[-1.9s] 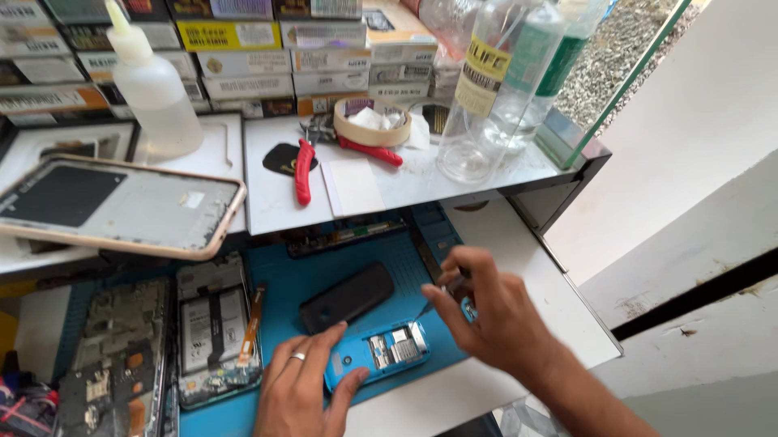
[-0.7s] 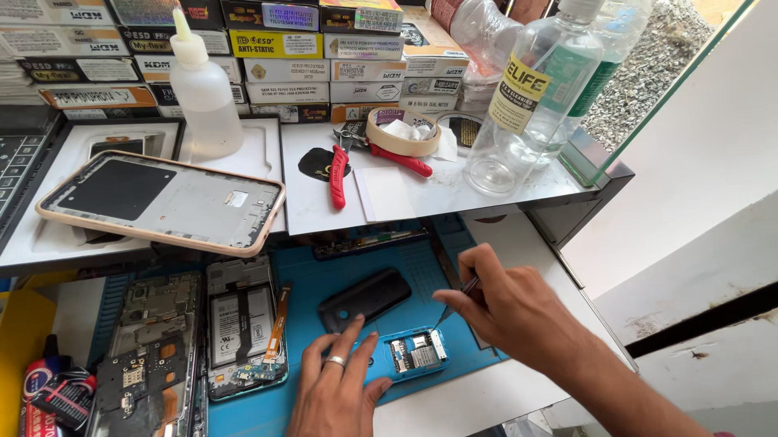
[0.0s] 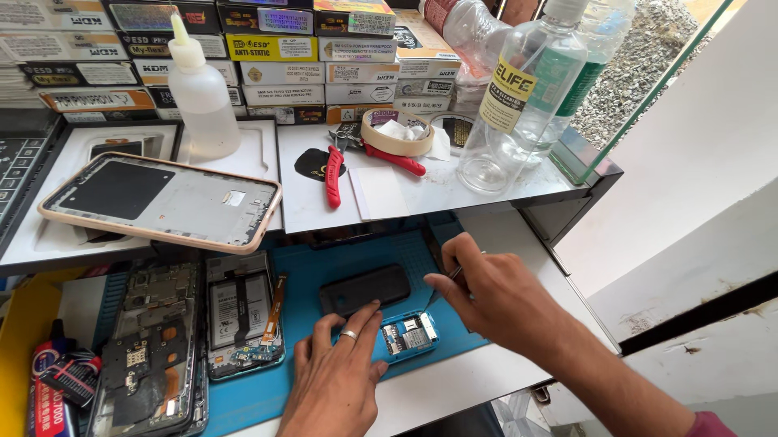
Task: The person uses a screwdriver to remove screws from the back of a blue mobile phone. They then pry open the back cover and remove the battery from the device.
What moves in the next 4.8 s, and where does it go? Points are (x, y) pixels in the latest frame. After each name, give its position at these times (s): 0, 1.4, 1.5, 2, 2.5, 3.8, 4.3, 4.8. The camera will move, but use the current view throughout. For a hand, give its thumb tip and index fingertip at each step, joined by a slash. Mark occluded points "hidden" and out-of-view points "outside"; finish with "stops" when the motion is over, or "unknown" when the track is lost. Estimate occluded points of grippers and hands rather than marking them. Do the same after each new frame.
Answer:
blue mobile phone: (394, 340) (396, 349) (396, 349) (394, 350) stops
silver precision screwdriver: (451, 277) (454, 279) (454, 284) (460, 286) (455, 289) (462, 290) (451, 293) (451, 292)
black phone back cover: (363, 291) (361, 307) stops
left hand: (379, 372)/(374, 318) (385, 381)/(361, 316) (383, 383)/(356, 317) (371, 376)/(340, 317) (375, 379)/(347, 317) (385, 386)/(346, 321) stops
right hand: (429, 290)/(452, 264) (439, 301)/(461, 262) (448, 300)/(463, 264) (447, 298)/(471, 264) (447, 303)/(465, 268) (457, 303)/(474, 268) (442, 312)/(455, 271) (451, 308)/(457, 270)

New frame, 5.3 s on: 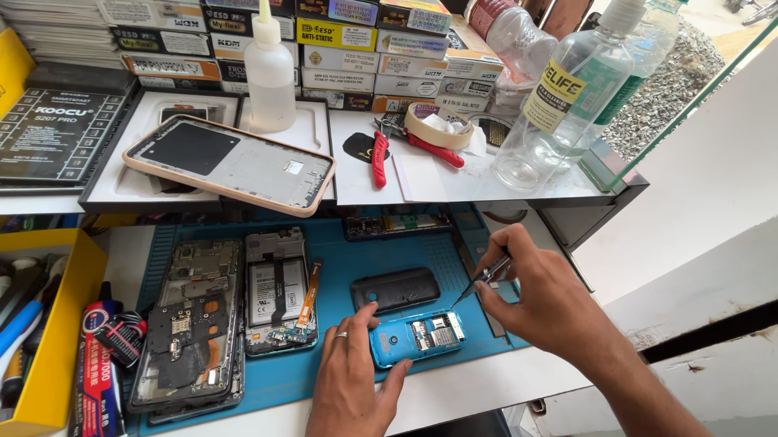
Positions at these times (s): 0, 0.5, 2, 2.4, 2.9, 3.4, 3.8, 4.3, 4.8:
blue mobile phone: (417, 337) (417, 337) (407, 339) (394, 346) (398, 342) (401, 345) stops
silver precision screwdriver: (486, 274) (438, 272) (412, 303) (389, 295) (379, 299) (383, 299) (380, 285) stops
left hand: (402, 367)/(371, 303) (408, 345)/(386, 314) (405, 366)/(349, 297) stops
right hand: (477, 288)/(495, 256) (430, 283)/(455, 255) (405, 316)/(420, 281) (364, 309)/(385, 289) (371, 322)/(380, 283) (371, 311)/(383, 284) (371, 318)/(379, 272) (385, 313)/(382, 267) (381, 316)/(381, 269)

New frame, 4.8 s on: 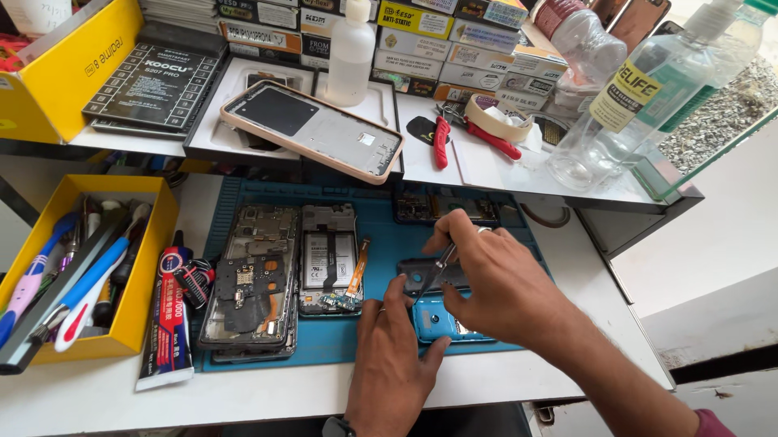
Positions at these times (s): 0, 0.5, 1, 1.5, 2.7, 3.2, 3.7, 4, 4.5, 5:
blue mobile phone: (450, 323) (456, 323) (467, 319) (467, 319) (457, 316) (452, 316) (453, 321) stops
silver precision screwdriver: (442, 261) (467, 264) (512, 270) (522, 270) (479, 321) (469, 319) (447, 310) (449, 307) (448, 310) (455, 305)
left hand: (446, 344)/(402, 273) (448, 343)/(400, 274) (444, 287)/(438, 266) (441, 268)/(450, 265) (433, 341)/(410, 276) (433, 342)/(410, 277) (432, 346)/(410, 279) (433, 346)/(411, 279) (433, 347)/(412, 280) (434, 343)/(415, 286)
right hand: (436, 291)/(444, 246) (460, 276)/(488, 241) (510, 272)/(544, 262) (517, 272)/(550, 263) (473, 330)/(506, 295) (454, 327)/(473, 301) (449, 333)/(456, 300) (449, 327)/(452, 294) (445, 328)/(453, 291) (443, 324)/(460, 291)

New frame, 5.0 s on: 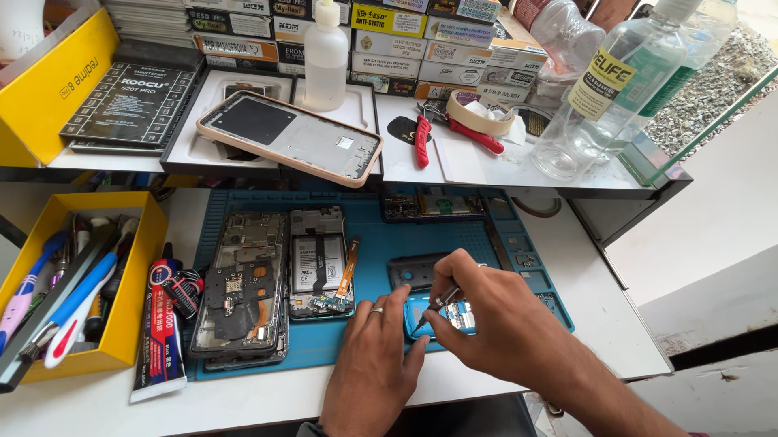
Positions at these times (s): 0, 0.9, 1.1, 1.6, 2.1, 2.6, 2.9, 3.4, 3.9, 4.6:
silver precision screwdriver: (439, 302) (439, 304) (438, 304) (437, 304) (438, 305) (435, 305) (435, 305) (435, 305) (435, 305) (505, 275)
right hand: (428, 321)/(443, 288) (432, 322)/(445, 289) (432, 322)/(445, 290) (433, 322)/(446, 290) (432, 322)/(446, 290) (433, 321)/(444, 288) (432, 321)/(445, 289) (432, 321)/(445, 289) (434, 319)/(448, 283) (495, 284)/(504, 246)

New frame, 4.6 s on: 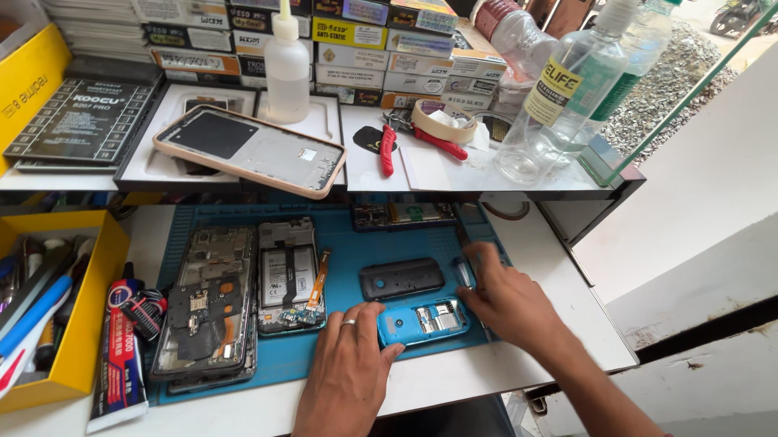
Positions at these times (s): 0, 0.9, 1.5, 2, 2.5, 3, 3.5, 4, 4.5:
silver precision screwdriver: (466, 279) (481, 280) stops
left hand: (399, 347)/(377, 304) (445, 321)/(391, 261) (435, 316)/(384, 262) (439, 319)/(391, 268) (447, 331)/(397, 265) (443, 343)/(404, 264) (449, 353)/(405, 269) (450, 353)/(406, 271) (445, 346)/(382, 268)
right hand: (465, 287)/(473, 250) (440, 366)/(444, 327) (460, 361)/(447, 341) (458, 368)/(442, 345) (457, 370)/(442, 342) (446, 336)/(422, 268) (432, 306)/(414, 278) (425, 291)/(415, 281) (431, 280)/(408, 268)

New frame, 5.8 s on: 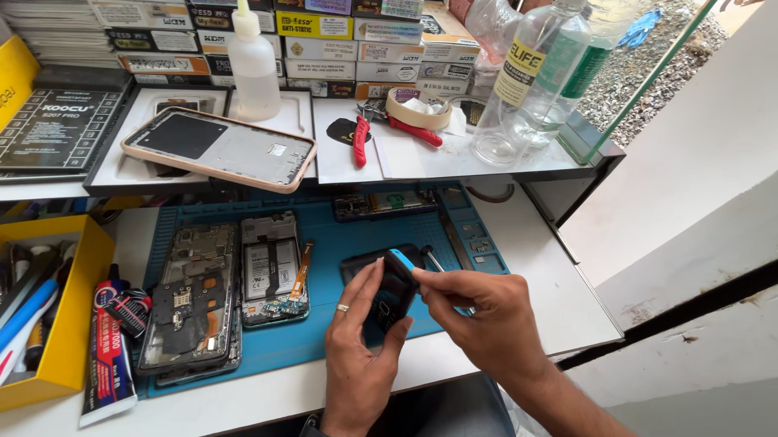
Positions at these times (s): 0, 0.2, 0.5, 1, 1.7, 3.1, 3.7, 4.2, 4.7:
blue mobile phone: (391, 295) (393, 296) (395, 301) (397, 299) (392, 276) (378, 299) stops
left hand: (413, 319)/(380, 261) (414, 321)/(386, 262) (415, 324)/(388, 265) (413, 322)/(392, 265) (388, 303)/(330, 266) (398, 305)/(346, 260) (411, 319)/(349, 258) stops
right hand: (424, 291)/(416, 269) (430, 290)/(420, 276) (433, 294)/(432, 291) (424, 274)/(408, 264) (448, 284)/(428, 254) (414, 314)/(405, 306) (401, 311)/(384, 281) (404, 314)/(358, 254) (397, 302)/(363, 265)

